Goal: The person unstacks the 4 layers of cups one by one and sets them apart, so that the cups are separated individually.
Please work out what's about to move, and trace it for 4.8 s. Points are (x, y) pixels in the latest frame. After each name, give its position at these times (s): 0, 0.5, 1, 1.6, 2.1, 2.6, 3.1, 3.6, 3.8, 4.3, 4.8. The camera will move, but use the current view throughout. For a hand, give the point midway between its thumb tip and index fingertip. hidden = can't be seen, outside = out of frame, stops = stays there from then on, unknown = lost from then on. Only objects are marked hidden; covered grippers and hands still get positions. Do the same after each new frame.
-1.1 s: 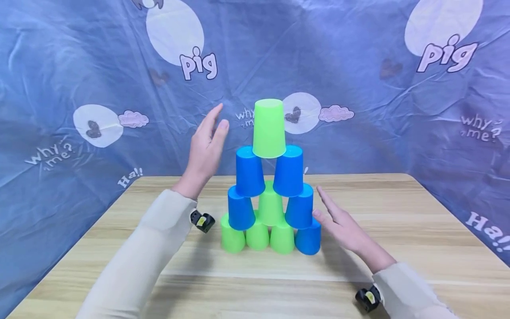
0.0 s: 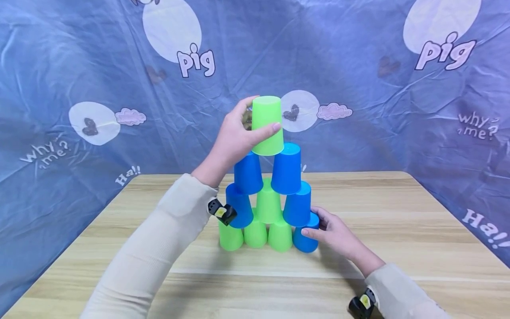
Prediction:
green plastic cup: (267, 126) (267, 126) (251, 118) (219, 114) (191, 122) (177, 131) (169, 146) (157, 164) (155, 172) (157, 187) (157, 194)
left hand: (274, 110) (273, 112) (257, 105) (224, 99) (194, 109) (180, 120) (171, 136) (158, 156) (155, 165) (157, 183) (158, 192)

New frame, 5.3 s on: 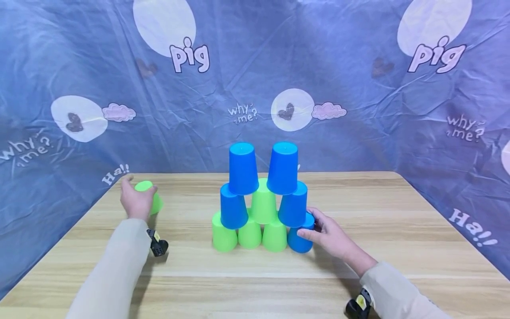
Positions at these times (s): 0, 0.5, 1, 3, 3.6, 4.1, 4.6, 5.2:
blue plastic cup: (243, 168) (243, 168) (243, 168) (244, 169) (232, 165) (217, 163) (200, 163) (186, 171)
left hand: (144, 182) (151, 153) (183, 135) (247, 156) (235, 152) (217, 151) (200, 152) (185, 160)

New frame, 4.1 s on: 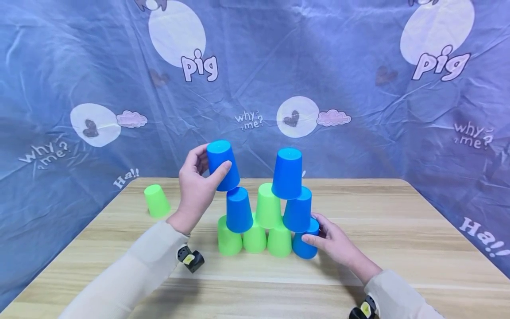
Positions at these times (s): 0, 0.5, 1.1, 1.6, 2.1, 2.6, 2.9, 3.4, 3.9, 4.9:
blue plastic cup: (223, 166) (207, 166) (193, 173) (188, 182) (183, 190) (179, 198) (179, 200) stops
left hand: (223, 154) (207, 155) (192, 163) (187, 173) (182, 183) (177, 191) (176, 194) (174, 198) (172, 188) (221, 163)

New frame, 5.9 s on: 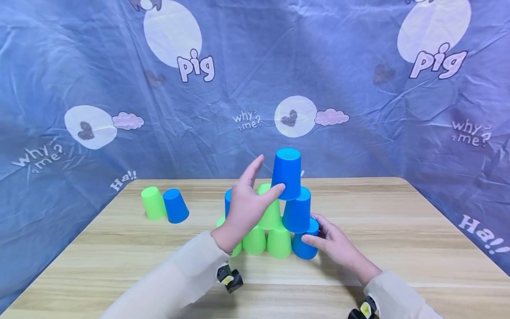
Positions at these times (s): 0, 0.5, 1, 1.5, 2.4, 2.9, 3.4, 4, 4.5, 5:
blue plastic cup: (287, 174) (287, 174) (286, 173) (286, 172) (270, 167) (251, 168) (224, 168) (182, 171) (136, 178) (116, 194)
left hand: (277, 169) (289, 167) (294, 165) (295, 166) (280, 160) (258, 161) (230, 161) (187, 165) (137, 171) (117, 188)

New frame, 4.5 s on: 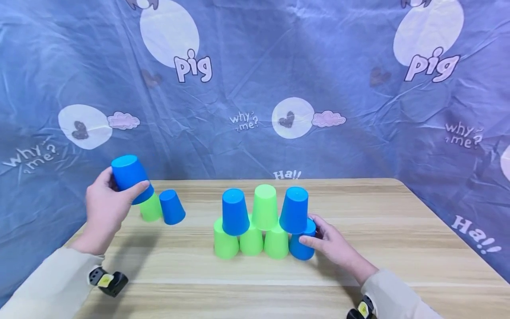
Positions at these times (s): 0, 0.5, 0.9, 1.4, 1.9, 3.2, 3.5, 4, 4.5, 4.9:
blue plastic cup: (132, 179) (111, 195) (114, 202) (114, 209) (120, 213) stops
left hand: (134, 172) (112, 190) (111, 199) (110, 206) (116, 211) (169, 176) (191, 184) (224, 204) (235, 211) (237, 214)

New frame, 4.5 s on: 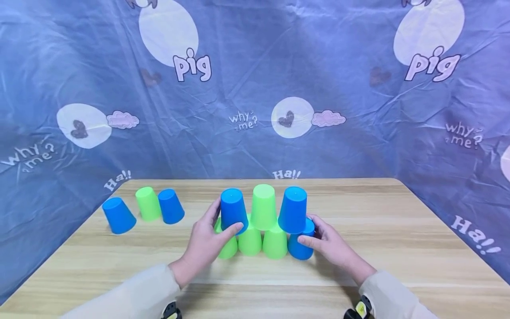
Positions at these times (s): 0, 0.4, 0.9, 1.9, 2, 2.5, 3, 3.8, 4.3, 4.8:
blue plastic cup: (233, 211) (235, 211) (234, 211) (209, 209) (206, 209) (194, 211) (176, 215) (146, 221) (141, 221) (140, 224)
left hand: (233, 211) (236, 213) (236, 214) (210, 212) (208, 212) (195, 214) (175, 217) (143, 224) (136, 223) (136, 225)

